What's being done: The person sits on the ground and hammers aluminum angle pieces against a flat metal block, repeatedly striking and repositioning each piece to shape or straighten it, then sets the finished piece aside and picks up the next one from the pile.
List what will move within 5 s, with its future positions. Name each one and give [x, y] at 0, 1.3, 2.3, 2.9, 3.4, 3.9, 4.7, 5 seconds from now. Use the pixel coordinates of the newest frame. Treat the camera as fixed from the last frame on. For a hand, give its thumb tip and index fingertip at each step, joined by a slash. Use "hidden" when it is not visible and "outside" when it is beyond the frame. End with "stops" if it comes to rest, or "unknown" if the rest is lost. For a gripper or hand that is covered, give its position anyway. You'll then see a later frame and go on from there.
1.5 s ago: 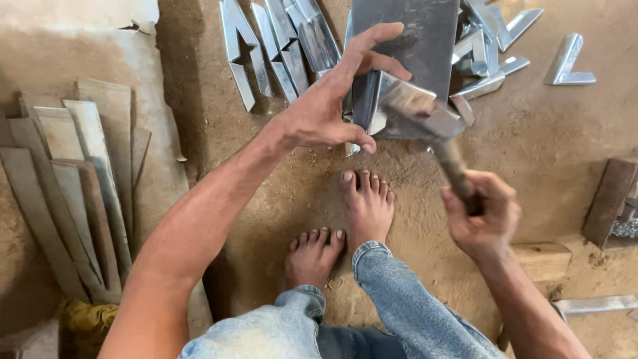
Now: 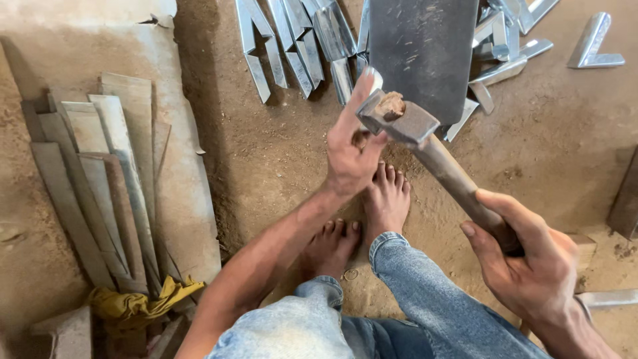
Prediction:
wooden-handled metal hammer: [447, 172] [430, 157] [419, 198] [465, 187] stops
aluminum angle piece: [367, 90] [370, 108] hidden hidden hidden hidden hidden hidden
aluminum angle piece: hidden hidden [355, 113] [388, 169] [362, 152] [348, 149] [404, 187] [400, 204]
left hand: [388, 121]/[364, 73] [409, 139]/[393, 57] [374, 127]/[346, 94] [373, 184]/[371, 142] [326, 146]/[324, 110] [305, 146]/[312, 109] [421, 231]/[418, 154] [401, 233]/[422, 172]
right hand: [469, 226]/[491, 194] [460, 211]/[465, 181] [426, 228]/[427, 212] [392, 202]/[423, 145] [405, 189]/[421, 165] [385, 212]/[439, 140] [396, 204]/[395, 186] [401, 222]/[381, 219]

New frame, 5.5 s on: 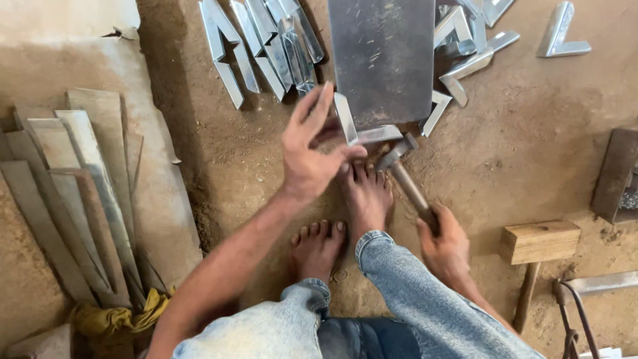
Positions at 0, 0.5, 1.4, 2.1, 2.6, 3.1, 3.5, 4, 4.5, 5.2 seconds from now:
wooden-handled metal hammer: [410, 185] [380, 174] [359, 159] [360, 162] [457, 151] [470, 138] [480, 144] [456, 117] [426, 81] [434, 116]
aluminum angle piece: [354, 134] [342, 105] [338, 93] [340, 94] [333, 98] [376, 58] [377, 137] [366, 66] [366, 66] [360, 70]
left hand: [366, 151]/[332, 83] [370, 137]/[342, 49] [360, 137]/[336, 52] [362, 139]/[338, 49] [370, 121]/[332, 28] [404, 111]/outside [375, 177]/[366, 93] [376, 144]/[377, 5] [379, 146]/outside [355, 144]/[357, 8]
right hand: [420, 224]/[430, 207] [418, 201]/[431, 172] [412, 191]/[420, 167] [414, 193]/[419, 169] [461, 191]/[492, 157] [486, 206]/[521, 159] [515, 213]/[541, 163] [483, 174]/[516, 128] [451, 140]/[466, 98] [467, 158]/[478, 146]

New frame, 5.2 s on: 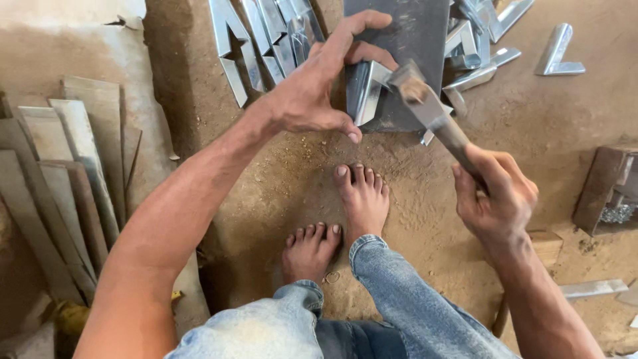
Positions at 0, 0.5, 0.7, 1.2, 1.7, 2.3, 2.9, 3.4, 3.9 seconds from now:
wooden-handled metal hammer: [449, 135] [481, 154] [474, 144] [438, 108] [432, 114] [398, 188] [436, 176] [398, 176] [408, 200]
aluminum angle piece: [373, 82] [378, 83] [377, 82] [374, 87] [371, 89] [346, 107] [342, 132] [342, 111] [394, 87]
left hand: [361, 153]/[377, 22] [389, 161]/[381, 17] [380, 157]/[376, 17] [378, 157]/[386, 17] [374, 158]/[379, 24] [370, 131]/[348, 80] [359, 162]/[351, 123] [367, 135]/[353, 65] [334, 98]/[327, 54]
right hand: [466, 171]/[478, 161] [478, 179]/[495, 181] [470, 166]/[486, 162] [456, 171]/[476, 132] [457, 168]/[476, 128] [429, 224]/[438, 198] [454, 218]/[472, 193] [421, 201]/[424, 177] [422, 232]/[432, 215]

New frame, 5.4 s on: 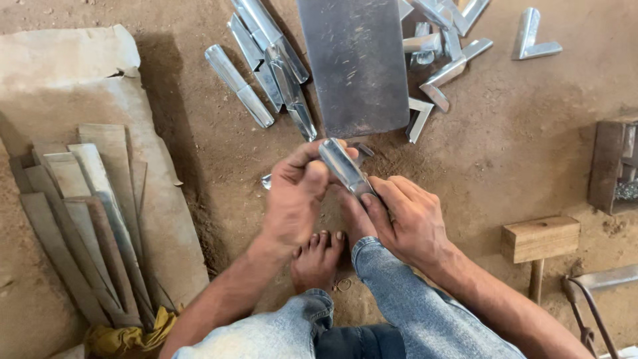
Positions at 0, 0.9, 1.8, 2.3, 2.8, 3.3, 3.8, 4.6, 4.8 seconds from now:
wooden-handled metal hammer: [367, 156] [367, 156] [367, 156] [367, 156] [382, 199] [401, 177] [380, 170] [381, 163] [373, 179]
aluminum angle piece: [347, 172] [351, 178] [375, 198] [371, 203] [341, 157] [334, 119] [331, 114] [333, 114] [336, 117]
left hand: [322, 167]/[339, 143] [344, 152]/[356, 145] [371, 262]/[365, 159] [375, 233]/[377, 164] [352, 178]/[313, 119] [340, 146]/[310, 76] [342, 147]/[319, 82] [340, 147]/[319, 82] [336, 144]/[322, 84]
right hand: [363, 196]/[366, 180] [361, 210]/[369, 182] [368, 212]/[373, 199] [376, 216]/[360, 214] [403, 225]/[411, 205] [437, 226]/[451, 196] [420, 213]/[427, 187] [426, 210]/[430, 181] [425, 214]/[429, 188]

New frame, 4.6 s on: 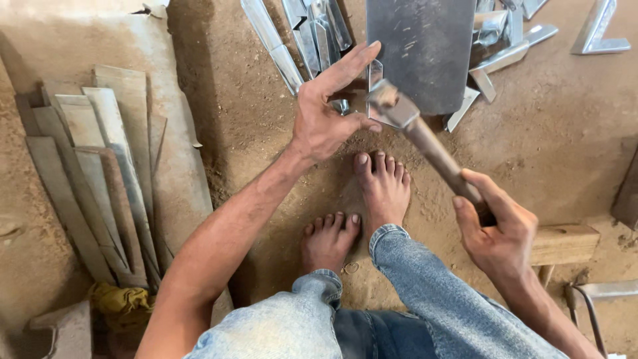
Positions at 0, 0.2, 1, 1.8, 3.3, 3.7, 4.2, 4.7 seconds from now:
wooden-handled metal hammer: [431, 148] [422, 164] [540, 135] [540, 146] [496, 136] [528, 148] [525, 128] [472, 85]
aluminum angle piece: [375, 88] [377, 92] [414, 29] [399, 110] [403, 65] [419, 54] [407, 59] [404, 66]
left hand: [379, 126]/[374, 48] [374, 122]/[375, 50] [429, 76]/outside [411, 168]/[405, 70] [387, 133]/outside [457, 61]/outside [403, 135]/outside [397, 134]/outside
right hand: [459, 203]/[470, 174] [459, 207]/[471, 181] [502, 205]/[549, 171] [562, 225]/[592, 181] [488, 173]/[510, 163] [518, 191]/[541, 183] [511, 156]/[527, 151] [499, 168]/[524, 125]

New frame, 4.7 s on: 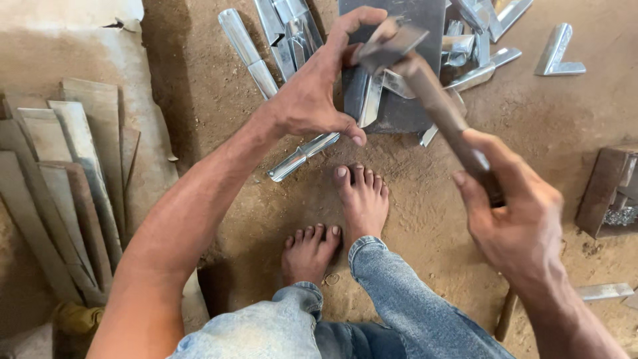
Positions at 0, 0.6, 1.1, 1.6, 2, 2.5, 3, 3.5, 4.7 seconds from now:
wooden-handled metal hammer: [439, 108] [457, 103] [422, 168] [439, 170] [410, 184] [405, 158] [394, 203] [393, 196] [393, 196]
aluminum angle piece: [375, 88] [375, 84] [349, 128] [333, 120] [344, 105] [340, 113] [490, 62] hidden hidden
aluminum angle piece: [304, 155] [304, 155] [304, 155] [304, 155] [304, 155] [304, 155] [304, 155] [314, 174] [383, 207]
left hand: [370, 152]/[378, 19] [365, 149]/[377, 30] [364, 138]/[352, 97] [348, 142]/[339, 101] [361, 143]/[343, 70] [363, 135]/[335, 64] [352, 116]/[325, 52] [306, 188]/[297, 149] [376, 240]/[397, 179]
right hand: [466, 186]/[487, 146] [462, 176]/[483, 136] [448, 220]/[463, 194] [458, 221]/[476, 197] [441, 226]/[452, 206] [432, 211]/[439, 184] [414, 244]/[421, 228] [368, 222]/[387, 176] [378, 224]/[361, 224]

